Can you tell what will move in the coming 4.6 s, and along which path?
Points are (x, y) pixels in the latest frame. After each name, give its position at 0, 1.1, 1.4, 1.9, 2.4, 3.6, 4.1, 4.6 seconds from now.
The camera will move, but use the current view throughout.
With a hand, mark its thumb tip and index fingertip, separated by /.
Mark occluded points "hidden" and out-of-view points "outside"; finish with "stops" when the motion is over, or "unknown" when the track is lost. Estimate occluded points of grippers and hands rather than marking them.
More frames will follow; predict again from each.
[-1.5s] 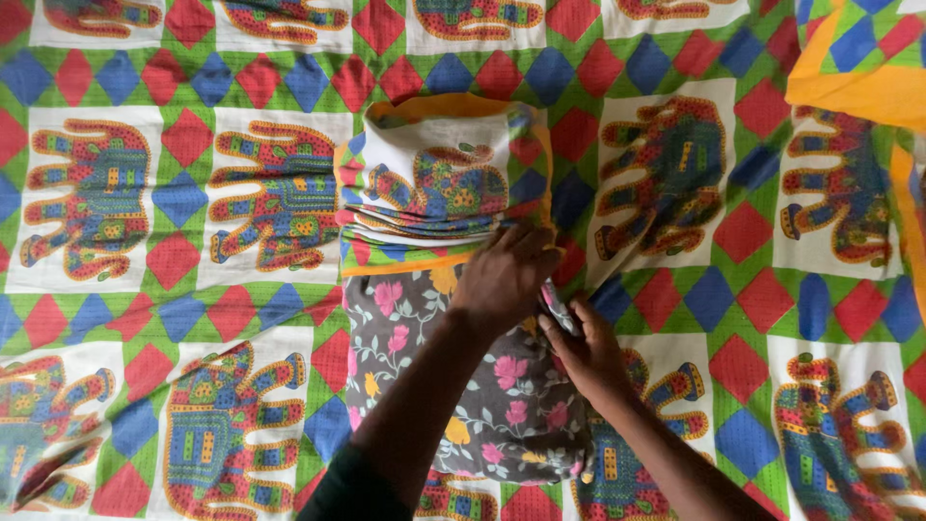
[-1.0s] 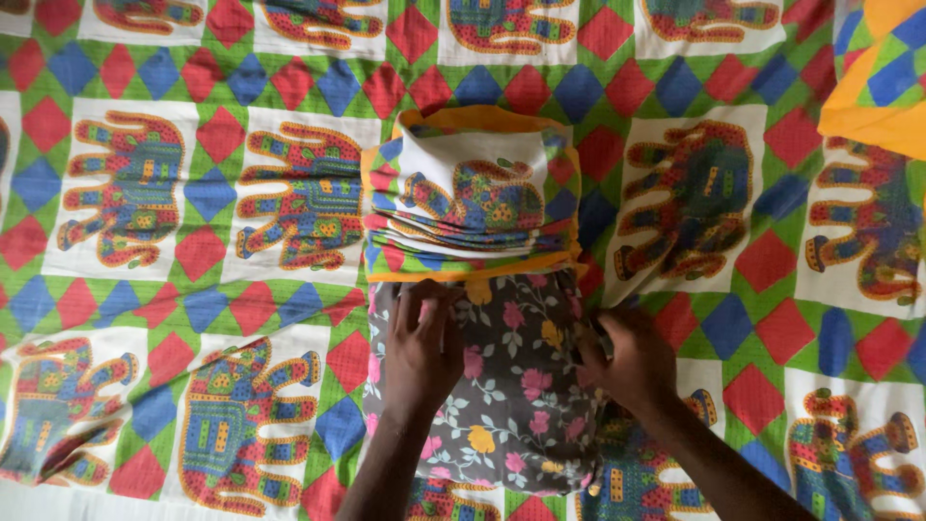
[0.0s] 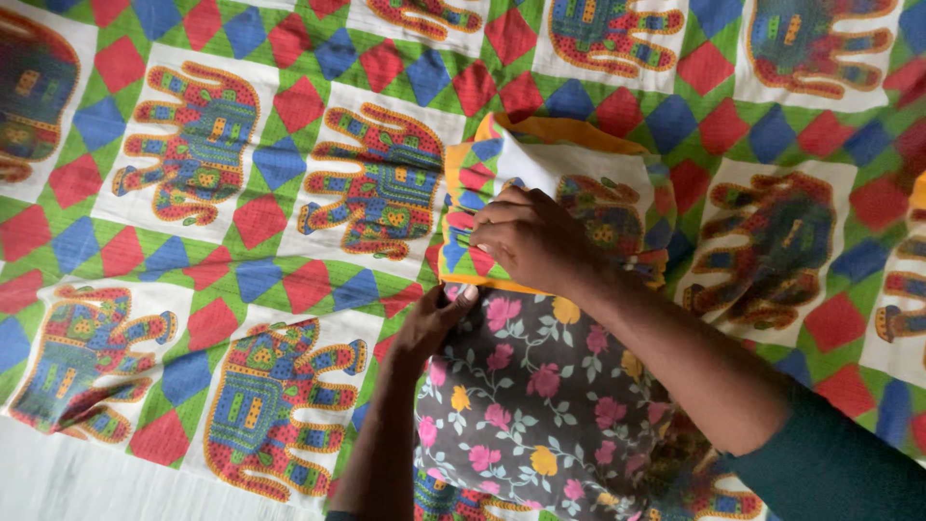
dark grey floral pillow: (532, 373) (485, 340) (508, 343) (512, 333) (513, 338) (533, 351) (507, 344) (509, 331)
elephant print pillowcase with yellow trim: (557, 207) (527, 193) (528, 188) (545, 201) (522, 208) (536, 204) (537, 182) (545, 184)
left hand: (472, 291)/(469, 288) (486, 267)/(448, 221) (511, 288)/(468, 291) (513, 308)/(477, 290) (490, 312)/(465, 289) (507, 285)/(484, 249) (626, 286)/(641, 263) (642, 257)/(637, 257)
right hand: (489, 246)/(479, 244) (439, 218)/(445, 211) (441, 182)/(443, 180) (472, 146)/(466, 143) (459, 173)/(451, 166) (620, 298)/(639, 271) (611, 310)/(613, 305) (582, 320)/(598, 303)

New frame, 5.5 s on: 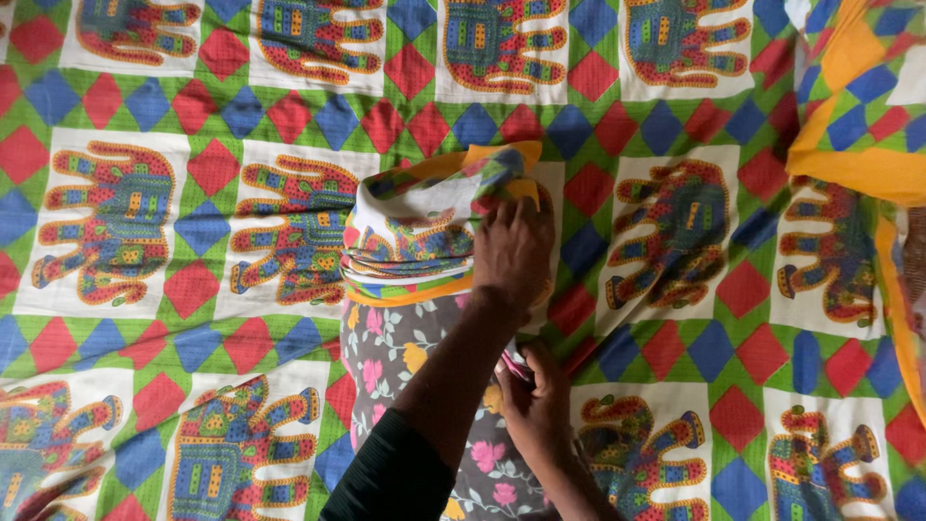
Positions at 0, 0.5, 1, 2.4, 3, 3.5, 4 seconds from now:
dark grey floral pillow: (427, 369) (422, 352) (462, 382) (452, 394) (442, 400) (447, 397) (456, 400)
elephant print pillowcase with yellow trim: (441, 224) (438, 221) (447, 228) (424, 246) (440, 270) (442, 262) (463, 239)
left hand: (539, 238)/(541, 217) (538, 219)/(536, 197) (541, 289)/(548, 277) (400, 324)/(377, 311) (429, 330)/(380, 315) (437, 332)/(386, 316) (450, 357)/(392, 341)
right hand: (498, 362)/(500, 356) (500, 360)/(514, 376) (523, 353)/(531, 352) (358, 264)/(336, 248) (378, 249)/(377, 248) (378, 193)/(376, 194) (395, 128)/(390, 114)

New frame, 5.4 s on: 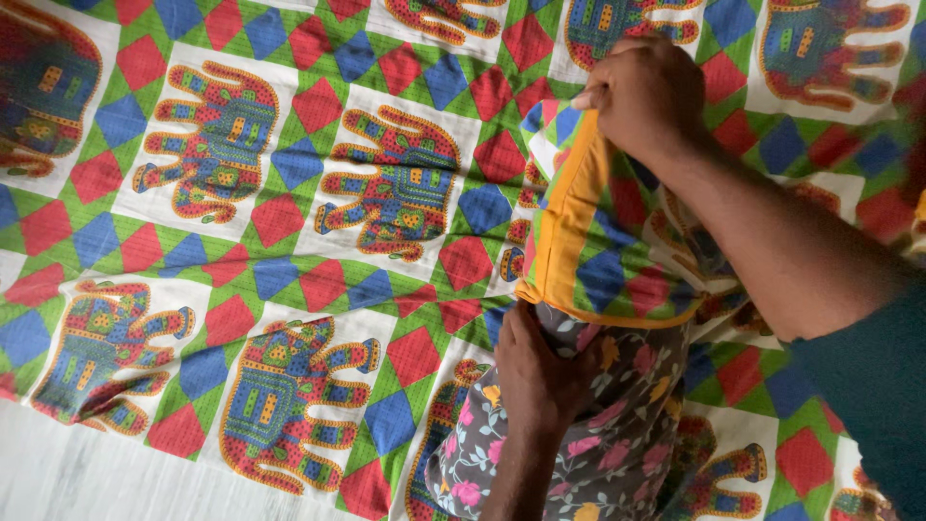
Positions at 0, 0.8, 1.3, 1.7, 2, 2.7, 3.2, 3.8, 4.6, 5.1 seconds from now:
dark grey floral pillow: (600, 379) (603, 370) (603, 369) (599, 367) (604, 374) (585, 377) (578, 380) (537, 375) (557, 348) (566, 363)
elephant print pillowcase with yellow trim: (622, 232) (617, 232) (612, 223) (613, 199) (618, 194) (624, 208) (616, 208) (612, 211) (602, 179) (627, 176)
left hand: (600, 340)/(536, 304) (593, 342)/(528, 298) (594, 343)/(527, 302) (595, 346)/(536, 299) (599, 354)/(536, 299) (555, 346)/(495, 306) (535, 330)/(486, 302) (666, 320)/(681, 279) (713, 238)/(730, 188) (678, 212)/(709, 202)
right hand: (585, 98)/(602, 97) (559, 177)/(572, 166) (583, 136)/(598, 139) (612, 121)/(628, 125) (642, 118)/(653, 124) (662, 172)/(667, 148) (713, 278)/(720, 278) (637, 342)/(649, 327) (625, 352)/(649, 325) (651, 353)/(657, 339)

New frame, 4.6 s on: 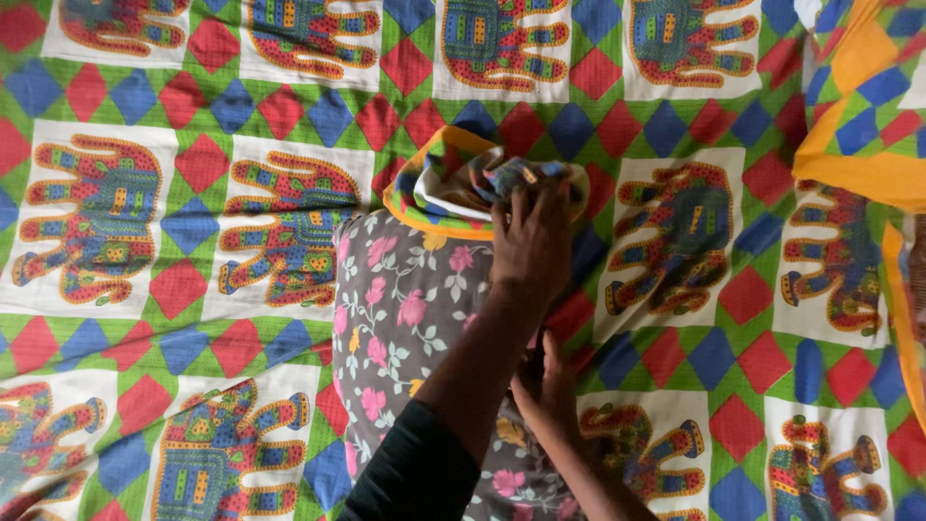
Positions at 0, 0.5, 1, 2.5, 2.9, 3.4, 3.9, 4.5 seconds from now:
dark grey floral pillow: (441, 369) (462, 379) (465, 384) (461, 412) (440, 473) outside outside outside
elephant print pillowcase with yellow trim: (485, 184) (497, 179) (498, 205) stops
left hand: (558, 231)/(561, 181) (499, 221)/(521, 206) (385, 352)/(348, 328) (353, 444)/(345, 401) outside/(287, 476) outside outside unknown
right hand: (505, 358)/(528, 324) (538, 350)/(545, 334) (542, 358)/(552, 340) (561, 383)/(560, 357) (558, 408)/(548, 365) (568, 451)/(550, 388) outside/(522, 497) outside

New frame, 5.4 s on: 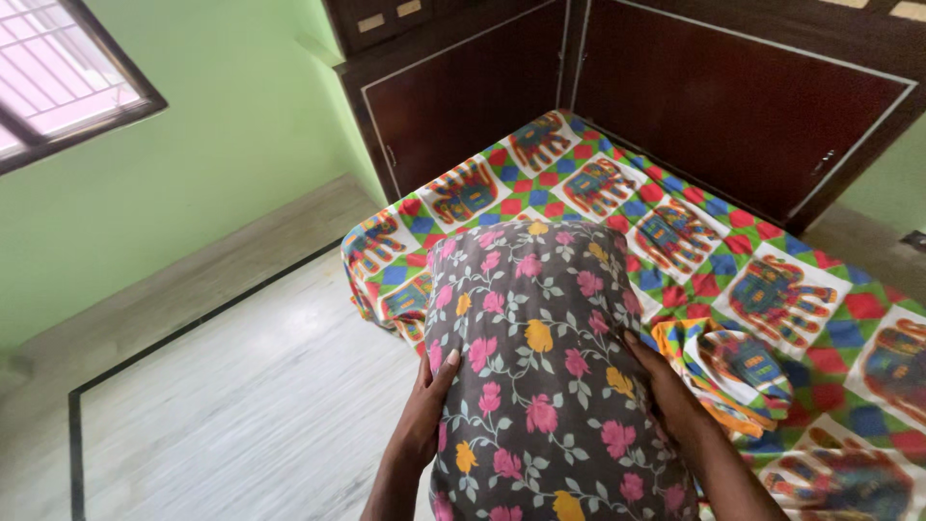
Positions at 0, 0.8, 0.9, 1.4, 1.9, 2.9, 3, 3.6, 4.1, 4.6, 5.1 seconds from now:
dark grey floral pillow: (538, 369) (432, 392) (401, 396) (282, 409) (190, 407) (123, 370) (116, 373) outside outside outside outside
left hand: (454, 356)/(448, 340) (339, 399)/(337, 382) (308, 404)/(310, 385) (178, 441)/(191, 417) (77, 468)/(91, 454) (44, 452)/(50, 461) (39, 455)/(45, 465) outside outside outside outside
right hand: (629, 335)/(600, 343) (518, 332)/(501, 339) (495, 331)/(478, 341) (384, 327)/(381, 330) (298, 322)/(294, 330) (201, 309)/(199, 332) (196, 312)/(194, 333) (94, 372)/(105, 397) outside outside outside

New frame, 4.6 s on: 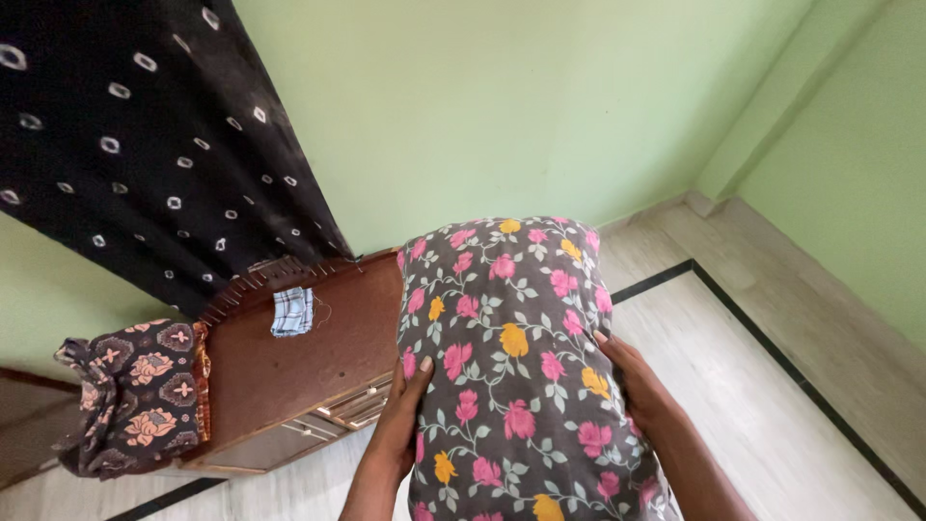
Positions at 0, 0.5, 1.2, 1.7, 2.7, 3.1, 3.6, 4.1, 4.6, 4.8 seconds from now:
dark grey floral pillow: (514, 362) (499, 344) (420, 299) (394, 280) (395, 285) (395, 287) (368, 270) stops
left hand: (427, 364)/(419, 346) (413, 346)/(404, 335) (357, 303)/(356, 298) (346, 288)/(347, 286) (356, 296)/(356, 294) (355, 305)/(339, 301) (348, 289)/(342, 274) (355, 282)/(356, 271) (349, 286)/(354, 279) (338, 290)/(342, 282)
right hand: (602, 337)/(585, 344) (565, 310)/(552, 318) (489, 283)/(477, 293) (461, 282)/(454, 289) (455, 290)/(450, 294) (451, 289)/(453, 290) (446, 284)/(443, 277) (444, 278)/(435, 270) (439, 279)/(433, 266) (424, 282)/(422, 265)

